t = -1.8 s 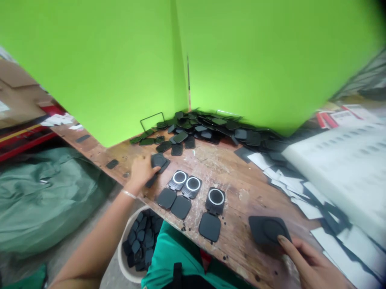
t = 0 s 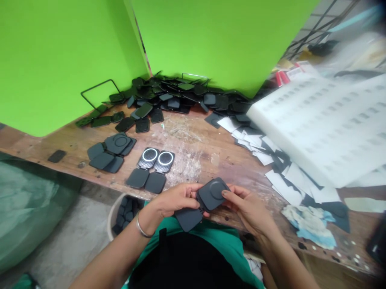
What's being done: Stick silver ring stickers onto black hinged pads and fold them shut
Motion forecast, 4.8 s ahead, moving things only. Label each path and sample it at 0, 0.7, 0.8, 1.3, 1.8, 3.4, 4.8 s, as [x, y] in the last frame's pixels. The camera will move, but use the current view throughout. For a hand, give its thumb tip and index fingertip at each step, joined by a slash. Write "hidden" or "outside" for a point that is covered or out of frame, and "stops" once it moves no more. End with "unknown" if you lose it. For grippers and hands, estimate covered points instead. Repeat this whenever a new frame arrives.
right hand: [223, 191]/[223, 195] [220, 195]/[224, 202] [220, 195]/[225, 204] [221, 195]/[225, 202] [219, 196]/[224, 204] [219, 196]/[235, 205] [218, 185]/[222, 198]

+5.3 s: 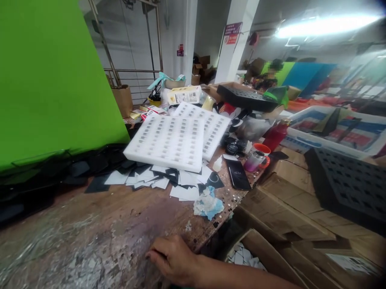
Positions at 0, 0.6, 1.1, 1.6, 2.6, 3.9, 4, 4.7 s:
black cover sticker with embossed circle: hidden hidden hidden hidden hidden [116, 287] outside [98, 266]
black cover sticker with embossed circle: hidden hidden hidden hidden hidden outside outside [139, 280]
white sticker backing sheet: hidden hidden hidden hidden [124, 198] outside outside [121, 263]
right hand: [147, 257]/[150, 264] [159, 255]/[159, 260] [126, 275]/[132, 276] [119, 236]/[121, 239] [134, 203]/[145, 203] [124, 280]/[120, 284] outside [118, 265]/[106, 269]

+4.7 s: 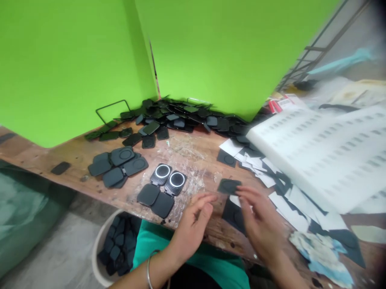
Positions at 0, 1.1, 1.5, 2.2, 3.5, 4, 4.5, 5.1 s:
black hinged pad with silver ring: [169, 193] [190, 201] [196, 206] [200, 228] [199, 225] [201, 225] [198, 228] [117, 165]
black cover sticker with embossed circle: [229, 186] [224, 200] [222, 206] [217, 211] [215, 212] [214, 212] [214, 214] [131, 162]
left hand: [212, 204]/[218, 202] [185, 213]/[188, 196] [198, 207]/[198, 208] [207, 219]/[211, 215] [206, 215]/[208, 217] [207, 217]/[212, 217] [206, 218]/[211, 218] [119, 166]/[118, 160]
right hand: [242, 200]/[235, 194] [229, 200]/[228, 206] [229, 204]/[231, 213] [223, 206]/[226, 214] [221, 208]/[224, 218] [221, 209]/[223, 216] [213, 203]/[214, 207] [217, 200]/[217, 211]

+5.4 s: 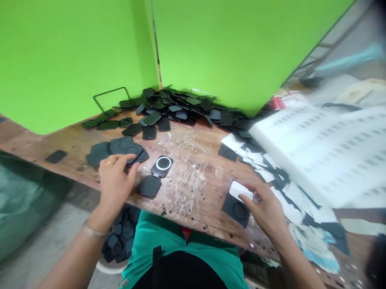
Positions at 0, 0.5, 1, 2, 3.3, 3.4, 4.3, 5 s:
black hinged pad with silver ring: [156, 177] [156, 177] [156, 177] [156, 177] [161, 177] [165, 182] [204, 220] [203, 221]
black cover sticker with embossed circle: [236, 210] [239, 209] [235, 215] hidden [208, 191] [210, 192] [223, 207] [221, 209]
white sticker backing sheet: [240, 195] [241, 195] [233, 192] [223, 200] [225, 193] stops
left hand: [139, 163]/[137, 157] [225, 204]/[220, 191] [237, 209]/[231, 202] [215, 192]/[214, 194] [161, 180]/[155, 177] [164, 180]/[160, 176] [213, 211]/[217, 203] [213, 212]/[217, 203]
right hand: [241, 194]/[244, 188] [243, 197]/[249, 196] [240, 204]/[233, 197] unknown

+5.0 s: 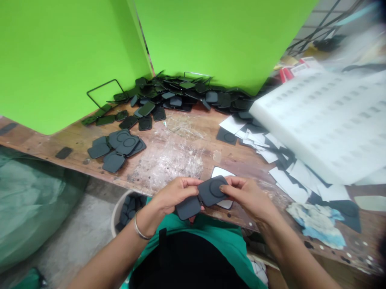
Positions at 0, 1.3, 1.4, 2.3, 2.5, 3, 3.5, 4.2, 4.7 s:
black hinged pad with silver ring: [195, 202] [195, 203] [195, 203] [192, 206] [177, 198] [106, 146] hidden hidden hidden
black cover sticker with embossed circle: [213, 190] [211, 190] [210, 191] [209, 192] [195, 184] [115, 138] hidden hidden hidden
stack of black hinged pads: [116, 149] [116, 149] [116, 149] [116, 149] [116, 149] [116, 149] [115, 154] [130, 159] [142, 162]
left hand: [205, 194]/[211, 186] [203, 194]/[209, 185] [202, 195]/[209, 185] [200, 195]/[208, 185] [181, 185]/[189, 177] [107, 138]/[107, 137] [111, 150]/[107, 147] [124, 160]/[130, 153] [138, 165]/[141, 153]
right hand: [218, 188]/[228, 193] [216, 187]/[221, 196] [216, 187]/[222, 196] [210, 179]/[214, 188] [208, 171]/[208, 185] [158, 180]/[166, 189] [120, 162]/[124, 163] [142, 156]/[143, 155] [151, 163]/[154, 161]

